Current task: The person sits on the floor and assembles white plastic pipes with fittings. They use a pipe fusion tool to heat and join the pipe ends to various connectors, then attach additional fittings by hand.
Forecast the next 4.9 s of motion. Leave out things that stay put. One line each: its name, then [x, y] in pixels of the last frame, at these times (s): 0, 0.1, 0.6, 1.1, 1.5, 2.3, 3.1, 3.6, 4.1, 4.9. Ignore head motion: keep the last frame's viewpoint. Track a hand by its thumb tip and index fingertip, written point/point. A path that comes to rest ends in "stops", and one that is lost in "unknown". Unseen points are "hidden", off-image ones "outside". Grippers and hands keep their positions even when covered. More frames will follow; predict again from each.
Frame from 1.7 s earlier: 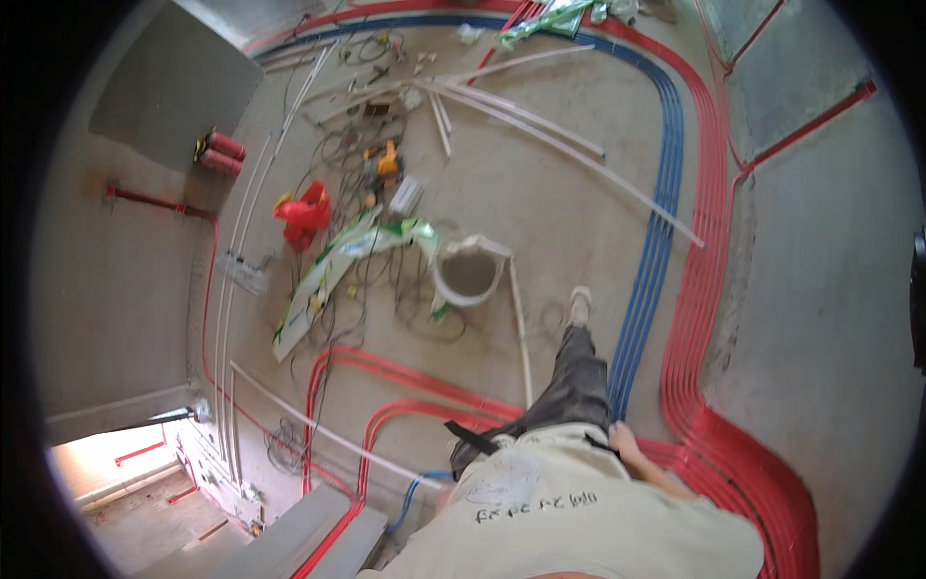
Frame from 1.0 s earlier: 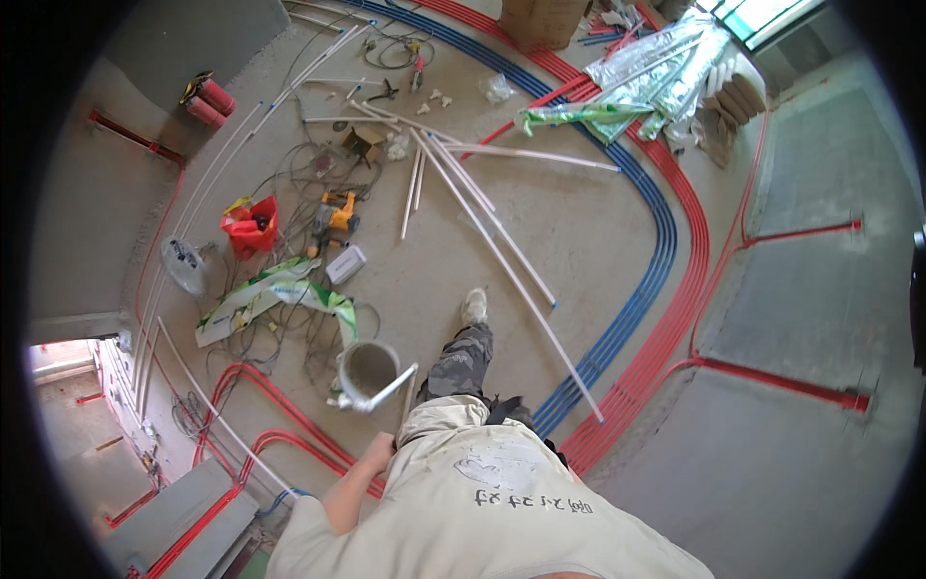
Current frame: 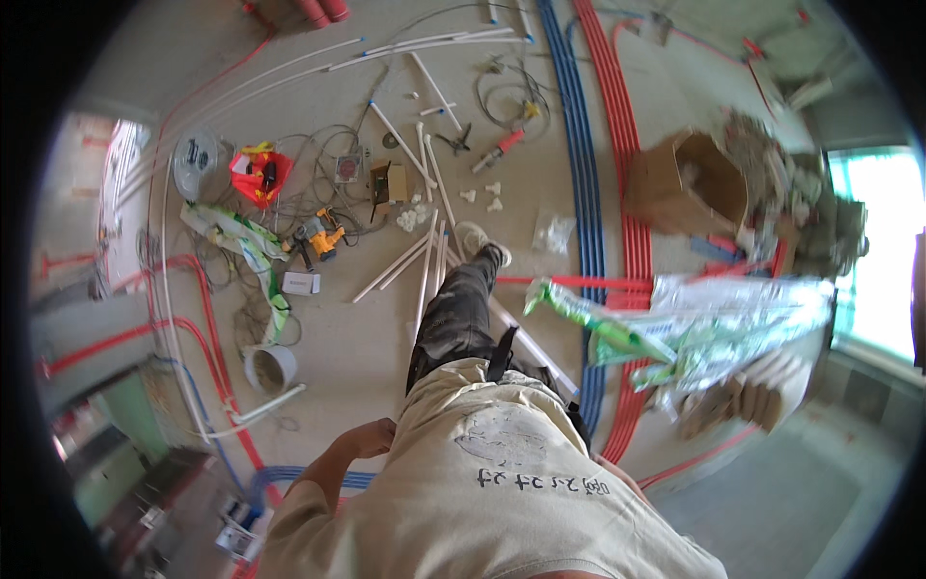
white pipe with elbow and blue cap: [402, 143] [402, 143] [402, 143] [402, 143] [402, 143] [402, 143] [428, 145] [445, 194] [473, 222] [493, 206]
left hand: [401, 452]/[409, 446] [422, 422]/[430, 418] [430, 242]/[429, 242] [628, 193]/[630, 200] [607, 177]/[607, 183] [523, 202]/[522, 206] [480, 183]/[471, 187] [489, 189]/[495, 193] [480, 202]/[481, 201] [485, 182]/[478, 182]
right hand: [583, 425]/[582, 422] [612, 395]/[611, 393] [647, 154]/[640, 153] [554, 15]/[553, 17] [538, 20]/[539, 22] [464, 128]/[461, 129] [444, 155]/[444, 164] [438, 157]/[435, 161] [459, 153]/[457, 156] [483, 164]/[474, 171]

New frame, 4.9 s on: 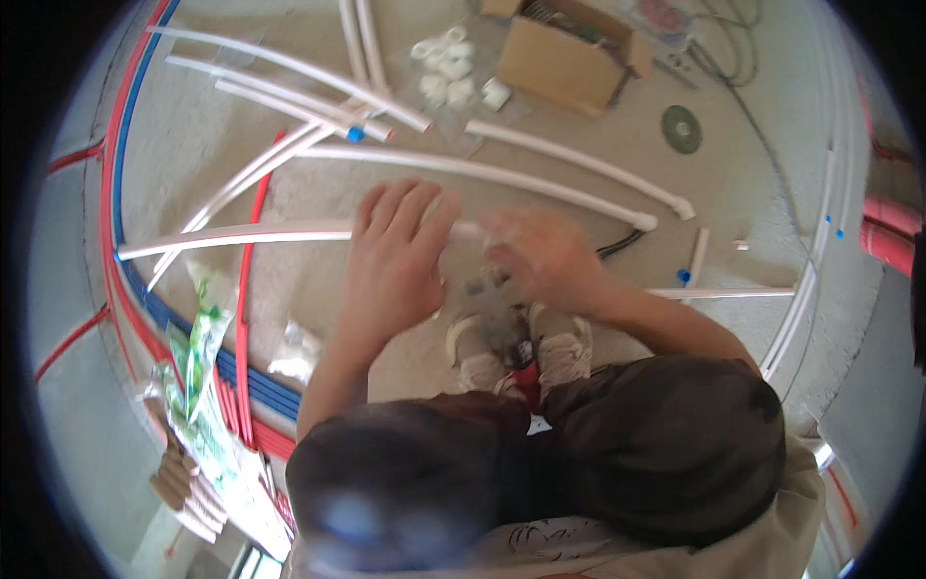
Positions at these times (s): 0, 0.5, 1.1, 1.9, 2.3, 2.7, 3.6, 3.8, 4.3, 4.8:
white pipe with elbow and blue cap: [297, 230] [261, 345] [375, 264] [255, 320] [248, 301] [244, 308] [265, 168] [249, 204] [346, 153] [626, 201]
white tee fitting with short pipe stub: [436, 219] [436, 219] [439, 219] [465, 201] [465, 221] [469, 222] [500, 187] [462, 205] [432, 229] hidden
left hand: [430, 233]/[437, 211] [318, 264]/[311, 252] [384, 284]/[368, 281] [373, 273]/[370, 264] [377, 274]/[373, 255] [378, 276]/[374, 253] [391, 262]/[347, 211] [393, 218]/[409, 208] [407, 208]/[430, 189] [460, 277]/[445, 245]
right hand: [498, 255]/[487, 214] [461, 205]/[449, 194] [453, 229]/[428, 203] [457, 186]/[457, 204] [455, 207]/[455, 219] [460, 207]/[455, 218] [464, 214]/[476, 185] [449, 221]/[453, 198] [452, 242]/[442, 209] [522, 265]/[466, 232]

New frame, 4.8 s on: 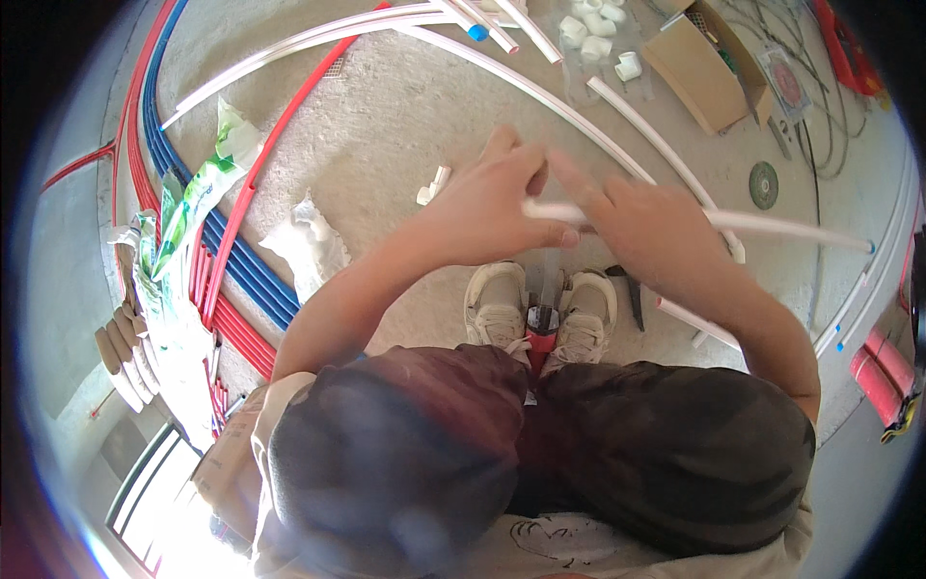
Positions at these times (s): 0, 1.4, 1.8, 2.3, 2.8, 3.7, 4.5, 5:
white pipe with elbow and blue cap: [716, 220] [639, 308] [635, 298] [652, 302] [657, 300] [659, 292] [662, 298] [672, 313]
white tee fitting with short pipe stub: hidden [489, 234] [500, 235] [507, 237] [513, 237] [525, 233] stops
left hand: [544, 214]/[538, 176] [481, 217]/[488, 221] [494, 222]/[494, 227] [499, 225]/[494, 227] [505, 224]/[502, 227] [519, 223]/[513, 224] [523, 221]/[516, 223] [528, 212]/[521, 218]
right hand: [614, 230]/[574, 173] [610, 245]/[605, 271] [598, 242]/[596, 271] [597, 243]/[607, 278] [597, 246]/[612, 278] [590, 238]/[607, 271] [587, 243]/[601, 271] [590, 270]/[597, 266]

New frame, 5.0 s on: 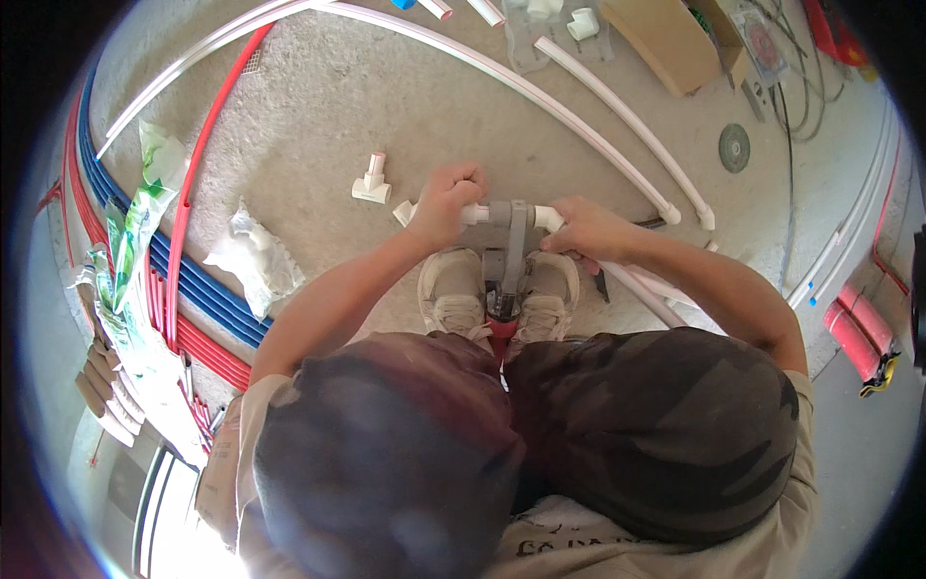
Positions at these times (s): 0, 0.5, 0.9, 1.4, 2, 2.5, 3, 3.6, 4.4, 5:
white pipe with elbow and blue cap: [639, 291] [638, 290] [635, 288] [617, 272] [608, 270] [640, 279] [669, 273] [638, 284] [638, 288] [579, 220]
white tee fitting with short pipe stub: [472, 214] [473, 218] [472, 220] [468, 218] [466, 221] [430, 219] [484, 212] [524, 215] [528, 214] [544, 221]
left hand: [474, 193]/[468, 199] [476, 194]/[469, 200] [480, 193]/[466, 203] [472, 180]/[463, 200] [453, 179]/[440, 202] [414, 208]/[408, 211] [462, 204]/[458, 206] [503, 209]/[496, 211] [508, 206]/[501, 208] [519, 215]/[514, 215]
right hand: [548, 249]/[555, 244] [547, 250]/[563, 247] [545, 250]/[562, 245] [541, 219]/[552, 243] [544, 211]/[553, 242] [561, 212]/[572, 251] [642, 210]/[628, 237] [589, 212]/[585, 256] stops

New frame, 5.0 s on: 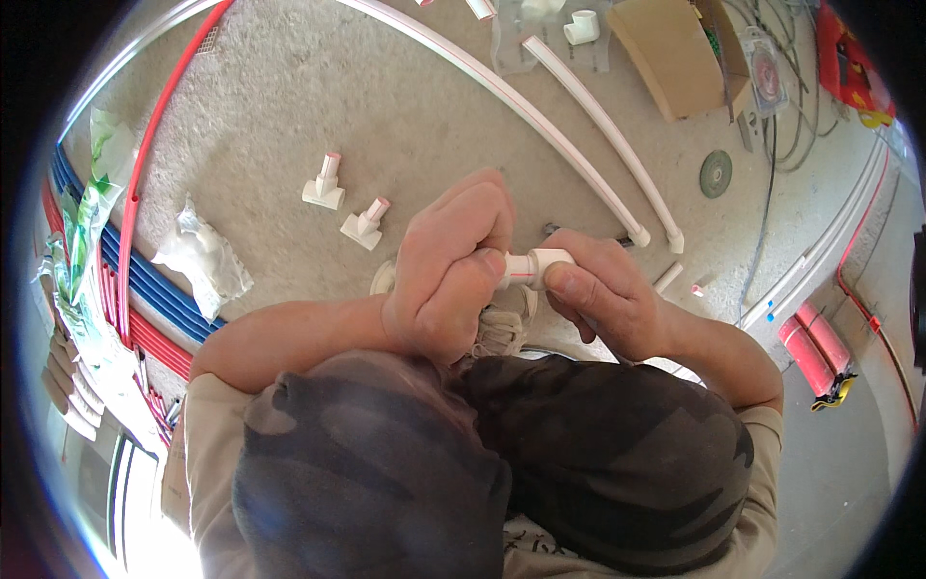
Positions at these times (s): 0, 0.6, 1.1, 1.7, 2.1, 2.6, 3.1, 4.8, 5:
white pipe with elbow and blue cap: [550, 263] [546, 266] [671, 328] hidden hidden hidden [761, 97] hidden hidden
white tee fitting with short pipe stub: [512, 269] [516, 270] [542, 276] [624, 298] [692, 462] [686, 460] [704, 218] [667, 481] [679, 408]
left hand: [485, 263]/[479, 258] [487, 264]/[484, 260] [504, 175]/[472, 200] [514, 23]/[630, 149] [615, 452]/[689, 410] [615, 467]/[680, 401] [704, 287]/[769, 228] [610, 485]/[641, 457] [651, 445]/[718, 440]
right hand: [557, 265]/[556, 296] [553, 267]/[553, 296] [525, 202]/[531, 227] unknown

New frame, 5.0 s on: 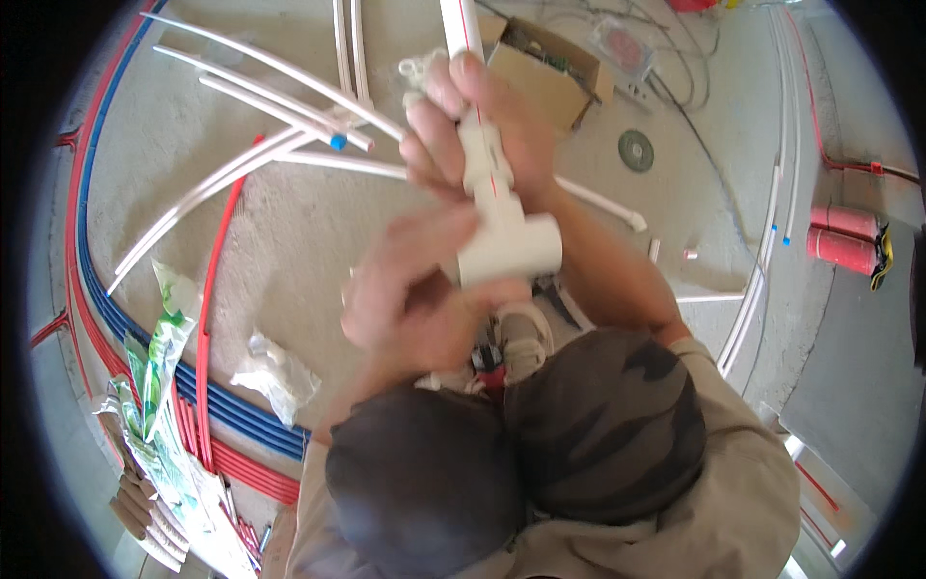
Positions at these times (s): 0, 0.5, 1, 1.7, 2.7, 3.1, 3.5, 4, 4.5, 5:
white pipe with elbow and blue cap: [460, 29] hidden hidden [531, 18] [355, 18] outside outside outside [484, 67] [516, 86]
white tee fitting with short pipe stub: [508, 243] [520, 153] [515, 154] [560, 322] [456, 301] [461, 273] [496, 275] [494, 256] [515, 292] [525, 304]
left hand: [531, 285]/[468, 215] [506, 179]/[471, 135] [519, 190]/[483, 147] [561, 368]/[513, 311] [476, 258]/[453, 267] [480, 251]/[459, 251] [493, 258]/[478, 253] [509, 266]/[483, 214] [553, 327]/[553, 288] [555, 341]/[562, 303]
right hand: [470, 60]/[457, 111] [472, 30]/[469, 76] [462, 32]/[460, 72] [536, 102]/[522, 149] [388, 171]/[402, 180] [402, 161]/[420, 175] [441, 181]/[447, 184] [471, 143]/[477, 145] [479, 185]/[485, 193] [500, 195]/[517, 205]

